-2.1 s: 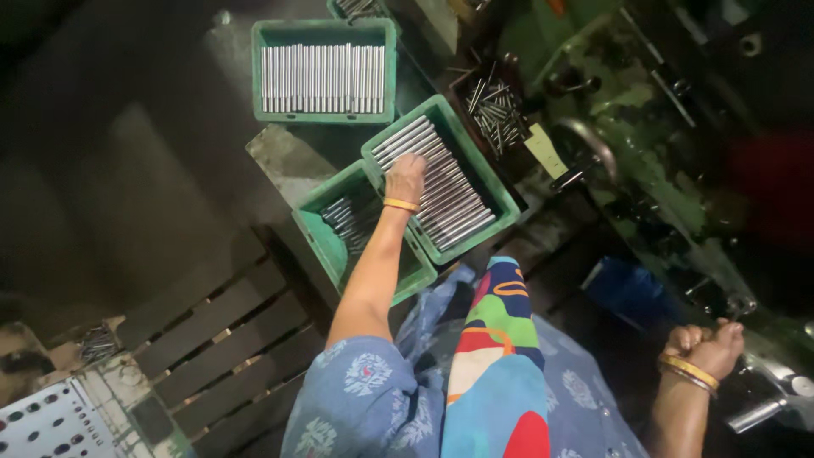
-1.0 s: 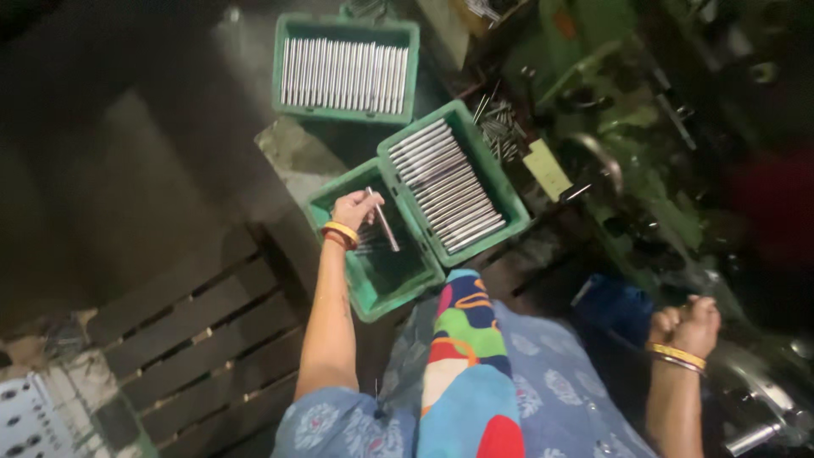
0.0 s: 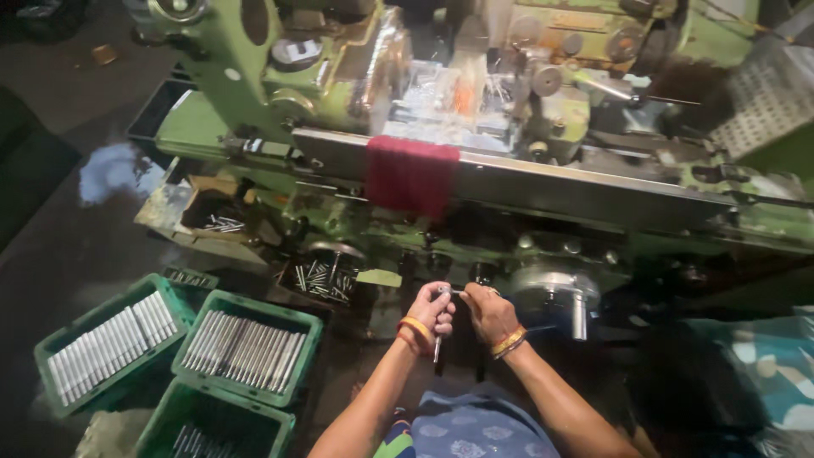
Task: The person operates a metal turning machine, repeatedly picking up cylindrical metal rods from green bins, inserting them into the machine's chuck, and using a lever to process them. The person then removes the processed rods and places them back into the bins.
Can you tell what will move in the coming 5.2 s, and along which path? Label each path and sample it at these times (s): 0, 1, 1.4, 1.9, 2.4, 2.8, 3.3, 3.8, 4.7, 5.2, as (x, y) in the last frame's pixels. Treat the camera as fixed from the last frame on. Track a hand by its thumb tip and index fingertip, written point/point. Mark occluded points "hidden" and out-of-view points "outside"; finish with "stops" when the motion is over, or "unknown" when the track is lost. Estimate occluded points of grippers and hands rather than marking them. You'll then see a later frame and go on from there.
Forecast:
steel rod: (440, 331) (439, 286) (345, 286) (298, 283) (298, 280) (311, 280) (359, 301) (350, 329) (346, 255) (418, 101)
metal ring clamp (drive dog): (449, 293) (475, 311) (352, 281) (301, 279) (301, 277) (313, 278) (362, 299) (352, 326) (349, 252) (421, 98)
left hand: (448, 294)/(444, 286) (489, 314)/(472, 309) (360, 278)/(348, 285) (314, 271)/(301, 282) (316, 267)/(303, 276) (329, 266)/(316, 276) (374, 291)/(360, 301) (368, 308)/(352, 324) (364, 248)/(346, 255) (446, 86)/(436, 99)
right hand: (478, 286)/(474, 296) (486, 304)/(474, 333) (567, 333)/(569, 339) (546, 353)/(553, 361) (498, 311)/(504, 314) (567, 372)/(573, 380) (607, 372)/(612, 379) (632, 388)/(639, 395) (580, 302)/(582, 305) (637, 136)/(634, 138)

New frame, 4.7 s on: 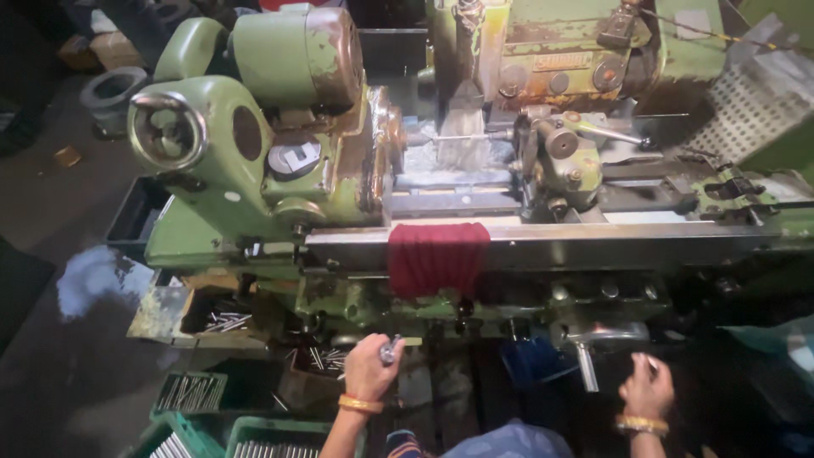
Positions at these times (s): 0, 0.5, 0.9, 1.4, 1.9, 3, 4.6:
steel rod: (385, 356) (438, 191) (475, 158) (475, 157) (474, 158) (460, 155) (464, 149)
steel rod: (460, 137) (460, 137) (472, 138) (470, 142) (470, 143) (463, 163) (463, 175)
metal ring clamp (drive dog): (388, 351) (441, 188) (453, 140) (451, 144) (451, 144) (437, 150) (427, 152)
metal ring clamp (drive dog): hidden hidden (436, 144) (436, 144) (436, 144) (435, 158) (446, 178)
left hand: (403, 344)/(385, 356) (466, 168)/(457, 183) (463, 114)/(469, 123) (456, 127)/(457, 130) (455, 126)/(452, 130) (441, 129)/(449, 135) (488, 168)/(472, 171)
right hand: (639, 350)/(641, 352) (662, 176)/(659, 178) (640, 146)/(641, 142) (641, 153)/(641, 154) (643, 154)/(642, 153) (645, 148)/(650, 153) (813, 260)/(813, 248)

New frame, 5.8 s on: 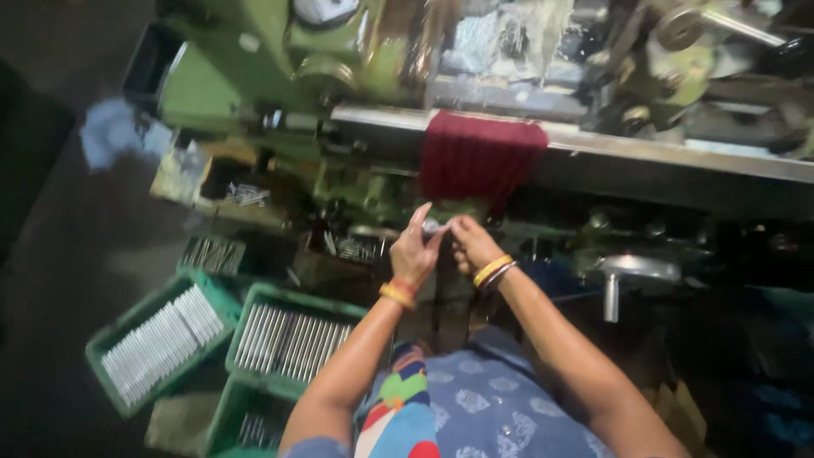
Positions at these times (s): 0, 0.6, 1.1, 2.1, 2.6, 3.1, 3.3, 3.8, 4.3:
steel rod: (427, 232) (411, 251) (393, 274) hidden hidden hidden hidden hidden hidden
steel rod: hidden hidden hidden hidden (309, 437) (279, 346) (279, 324) (407, 253) (405, 239)
metal ring clamp (drive dog): (434, 228) (447, 251) (483, 213) (552, 220) (526, 211) (491, 218) (462, 223) (414, 236) (412, 230)
left hand: (445, 228)/(427, 203) (447, 257)/(445, 229) (402, 279)/(391, 265) (309, 425)/(310, 420) (320, 419)/(320, 419) (278, 361)/(277, 355) (266, 310)/(269, 308) (413, 252)/(406, 222) (418, 236)/(407, 219)
right hand: (455, 223)/(452, 229) (457, 248)/(454, 252) (492, 220)/(495, 221) (568, 231)/(564, 235) (541, 215)/(543, 219) (501, 224)/(502, 227) (473, 226)/(473, 232) (426, 243)/(421, 258) (429, 222)/(423, 230)

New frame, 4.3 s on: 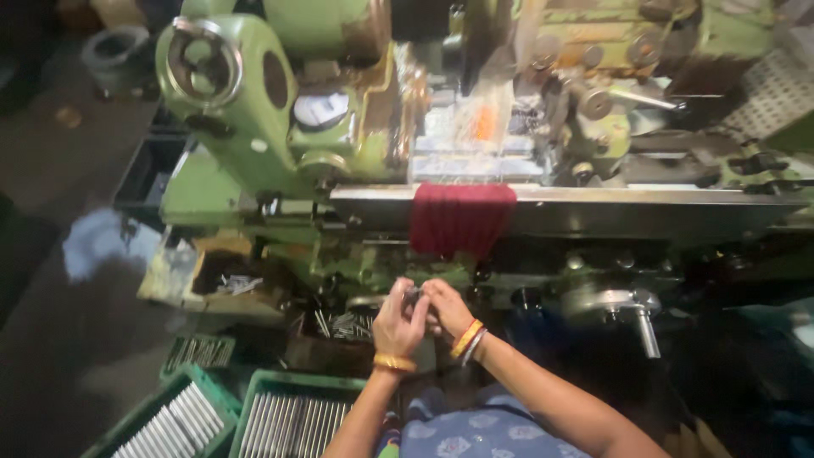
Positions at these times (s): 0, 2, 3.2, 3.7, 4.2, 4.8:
steel rod: (410, 303) hidden hidden (417, 300) (491, 119) (498, 123)
metal ring clamp (drive dog): (413, 294) hidden hidden (421, 298) (473, 88) (475, 106)
metal lever with black knob: (644, 99) (644, 99) (644, 99) (644, 99) (639, 101) (632, 116)
left hand: (421, 299)/(409, 283) (348, 328)/(339, 348) (355, 333)/(346, 344) (440, 291)/(421, 303) (490, 68)/(491, 81) (484, 92)/(491, 100)
right hand: (428, 285)/(424, 293) (518, 303)/(521, 302) (609, 390)/(616, 393) (585, 279)/(584, 277) (672, 92)/(675, 84) (663, 125)/(664, 124)

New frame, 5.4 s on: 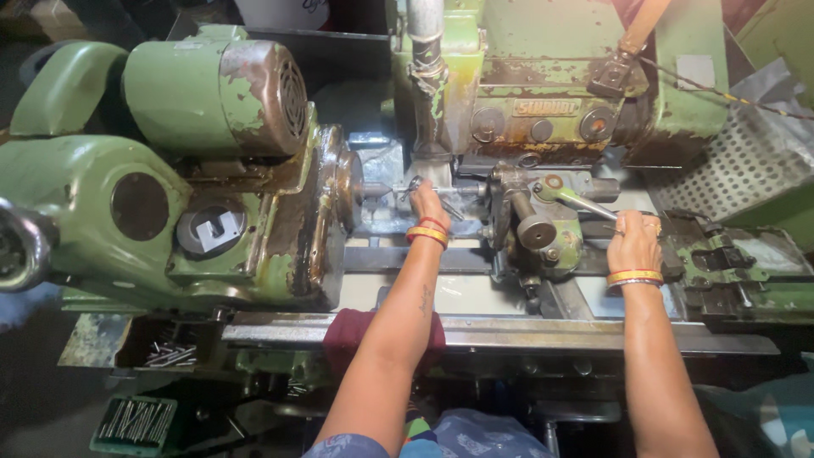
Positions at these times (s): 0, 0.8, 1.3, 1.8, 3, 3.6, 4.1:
steel rod: (444, 190) (445, 190) (445, 191) (445, 190) (429, 211) (429, 206) (422, 226)
steel rod: (441, 204) (439, 203) (439, 203) (442, 200) (425, 197) (427, 192) (429, 188)
metal ring clamp (drive dog): (396, 191) (396, 191) (396, 191) (396, 191) (397, 208) (397, 206) (402, 229)
metal ring clamp (drive dog): (416, 183) (414, 183) (417, 182) (423, 181) (401, 191) (398, 191) (393, 193)
left hand: (425, 170)/(429, 173) (423, 170)/(427, 173) (424, 170)/(426, 172) (434, 167)/(436, 172) (407, 174)/(414, 179) (401, 174)/(413, 176) (452, 213)/(430, 210)
right hand: (620, 220)/(621, 217) (622, 221)/(622, 216) (623, 221)/(624, 216) (629, 215)/(627, 221) (631, 207)/(630, 216) (617, 232)/(619, 230) (780, 338)/(777, 317)

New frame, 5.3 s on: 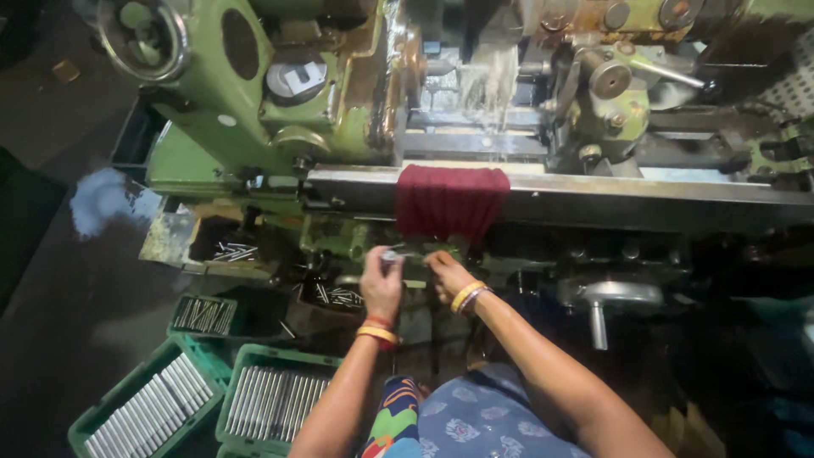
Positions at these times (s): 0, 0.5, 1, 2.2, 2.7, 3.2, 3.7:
steel rod: (388, 260) (388, 284) (376, 295) hidden hidden hidden hidden
steel rod: hidden hidden hidden hidden outside (260, 431) (389, 286)
metal ring clamp (drive dog): (396, 256) (395, 277) (387, 281) (529, 258) (508, 248) (465, 258) (389, 270)
left hand: (398, 260)/(387, 251) (404, 277)/(388, 264) (397, 280)/(379, 273) outside outside (238, 419)/(257, 418) (393, 287)/(382, 262)
right hand: (429, 258)/(426, 264) (414, 267)/(414, 275) (409, 274)/(405, 279) (546, 261)/(541, 270) (526, 249)/(526, 256) (477, 261)/(478, 265) (407, 273)/(405, 288)

